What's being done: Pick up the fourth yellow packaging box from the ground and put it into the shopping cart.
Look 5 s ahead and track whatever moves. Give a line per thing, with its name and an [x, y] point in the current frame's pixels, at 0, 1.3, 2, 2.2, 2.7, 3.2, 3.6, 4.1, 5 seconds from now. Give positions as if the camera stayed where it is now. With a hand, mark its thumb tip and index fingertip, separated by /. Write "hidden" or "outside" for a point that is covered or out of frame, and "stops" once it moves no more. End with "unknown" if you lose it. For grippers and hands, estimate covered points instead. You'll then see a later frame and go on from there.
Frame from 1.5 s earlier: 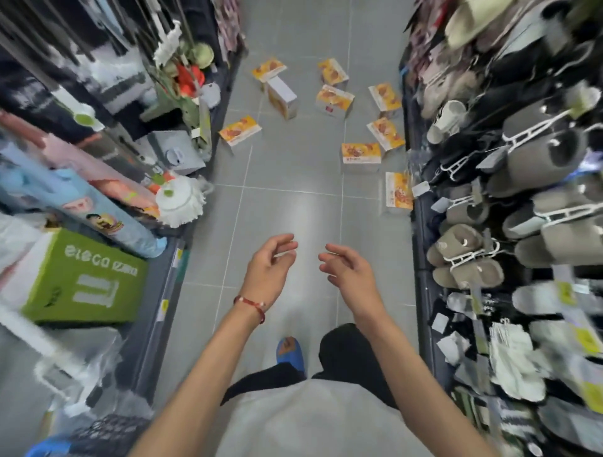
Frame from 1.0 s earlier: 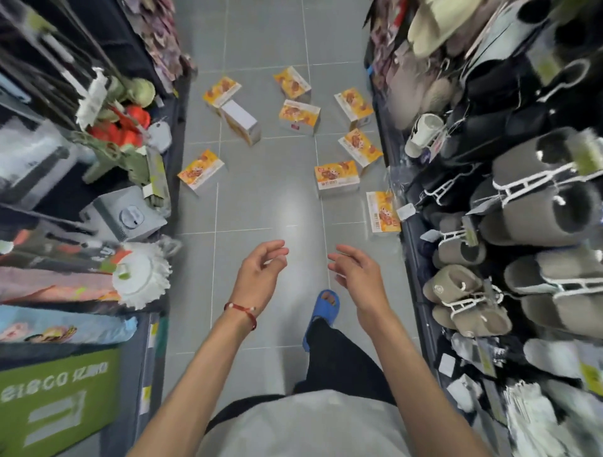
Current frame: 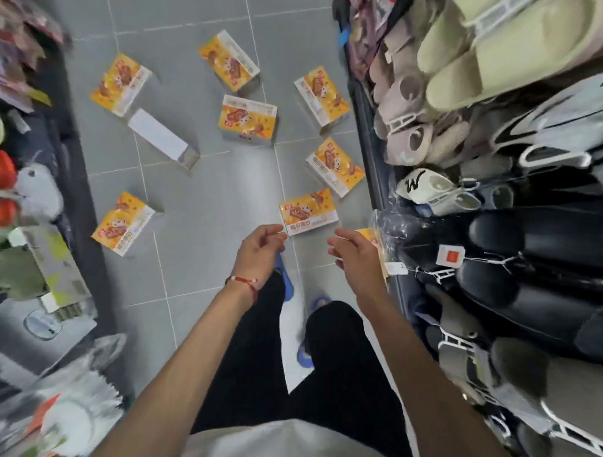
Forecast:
yellow and white snack box: [309, 212] [307, 211] [289, 210] [273, 207] [200, 199] [144, 253] [145, 403] outside outside
left hand: [280, 240]/[286, 231] [289, 200]/[286, 207] [258, 194]/[254, 205] [237, 191]/[228, 199] [155, 213]/[131, 207] [102, 296]/[41, 314] outside outside outside
right hand: [335, 241]/[333, 233] [320, 192]/[322, 196] [310, 180]/[320, 192] [295, 185]/[310, 190] [246, 194]/[231, 163] [165, 222]/[158, 165] [148, 362]/[103, 304] outside outside

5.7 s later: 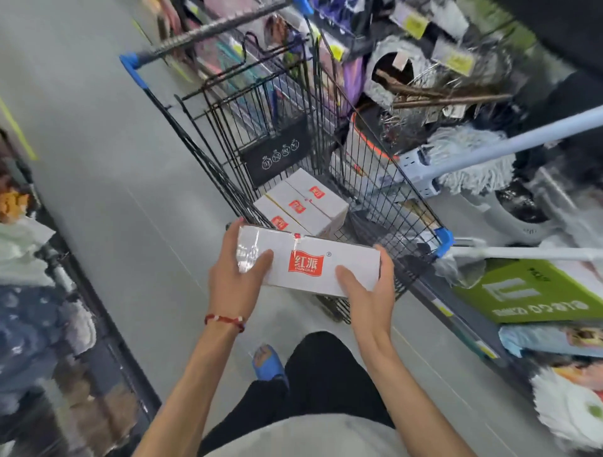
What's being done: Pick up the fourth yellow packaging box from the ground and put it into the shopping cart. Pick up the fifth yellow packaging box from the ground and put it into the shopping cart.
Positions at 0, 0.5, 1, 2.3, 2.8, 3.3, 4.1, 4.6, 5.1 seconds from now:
yellow and white snack box: [307, 263] [317, 163] [340, 146] [332, 183] [333, 182] [333, 182] hidden hidden hidden
left hand: [267, 252]/[245, 218] [293, 140]/[280, 109] [322, 130]/[319, 116] [321, 170]/[315, 164] [319, 170]/[327, 161] [337, 234]/[349, 231] outside outside outside
right hand: [341, 270]/[372, 245] [341, 179]/[371, 168] [352, 152]/[376, 150] [341, 192]/[356, 192] [343, 213]/[351, 207] [348, 296]/[359, 293] outside outside outside

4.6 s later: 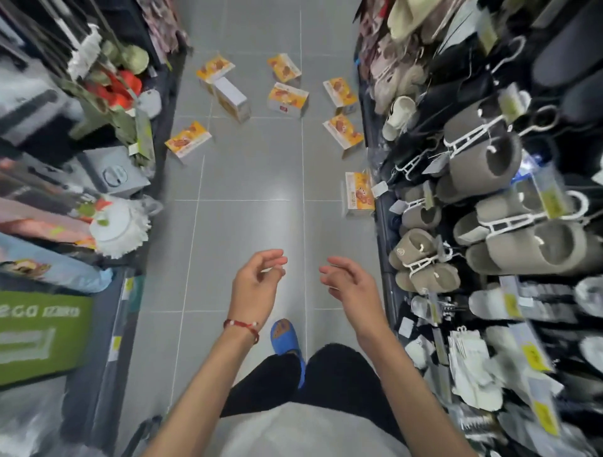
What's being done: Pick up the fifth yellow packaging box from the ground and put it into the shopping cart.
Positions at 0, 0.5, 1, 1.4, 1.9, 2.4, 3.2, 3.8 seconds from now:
yellow and white snack box: [357, 193] [357, 193] [357, 193] [357, 193] [357, 193] [359, 193] [344, 199] [334, 204]
left hand: [275, 271]/[285, 254] [306, 142]/[313, 132] [327, 95]/[335, 90] [332, 103]/[340, 102] [335, 152]/[336, 156] [348, 176]/[347, 170] [338, 181]/[334, 177] [348, 174]/[335, 178]
right hand: [331, 273]/[326, 260] [348, 141]/[345, 134] [360, 104]/[361, 105] [355, 121]/[357, 121] [350, 176]/[351, 175] [359, 198]/[361, 206] [346, 199]/[347, 207] [357, 202]/[348, 212]

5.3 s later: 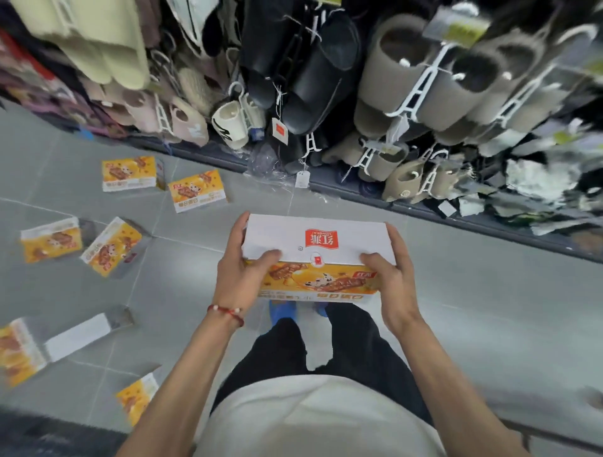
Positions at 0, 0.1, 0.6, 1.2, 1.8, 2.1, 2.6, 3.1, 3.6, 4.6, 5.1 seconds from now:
yellow and white snack box: [318, 256] [329, 261] [473, 332] outside outside outside outside outside outside outside outside
left hand: [276, 250]/[251, 214] [287, 256]/[265, 214] [469, 321]/[472, 268] outside outside outside outside outside outside outside outside
right hand: [359, 256]/[376, 224] [377, 268]/[393, 236] [554, 381]/[588, 371] outside outside outside outside outside outside outside outside

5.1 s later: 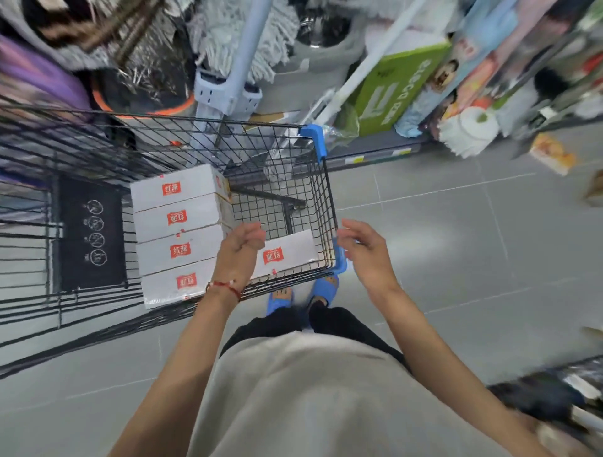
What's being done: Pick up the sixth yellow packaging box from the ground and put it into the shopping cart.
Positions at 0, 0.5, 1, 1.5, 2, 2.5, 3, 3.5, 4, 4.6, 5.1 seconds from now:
yellow and white snack box: [553, 154] [553, 154] [553, 154] [553, 154] [553, 154] [553, 154] [553, 154] [553, 154] [549, 156] [566, 158] outside
left hand: [260, 240]/[267, 226] [388, 224]/[400, 210] outside outside outside outside outside outside [552, 137]/[537, 134] [560, 141]/[550, 138] outside
right hand: [343, 239]/[340, 226] [459, 276]/[466, 258] outside outside outside outside outside outside [572, 155]/[571, 158] [588, 148]/[588, 154] outside

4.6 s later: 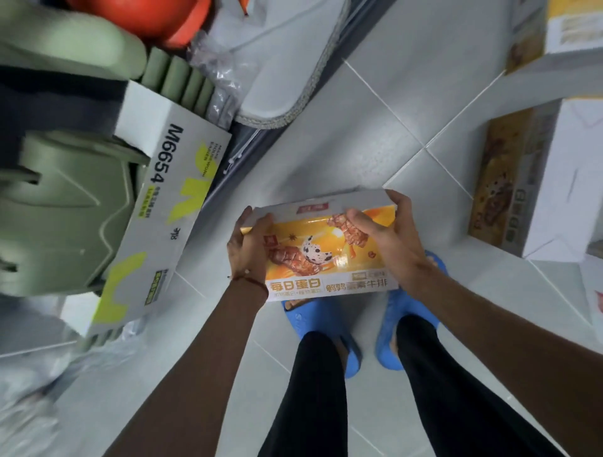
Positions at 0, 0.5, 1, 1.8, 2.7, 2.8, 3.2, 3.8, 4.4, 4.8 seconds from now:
yellow and white snack box: [322, 247] [382, 432] hidden hidden hidden hidden hidden hidden hidden outside
left hand: [272, 220]/[259, 207] outside/[209, 340] unknown
right hand: [346, 213]/[379, 193] outside/[544, 302] unknown

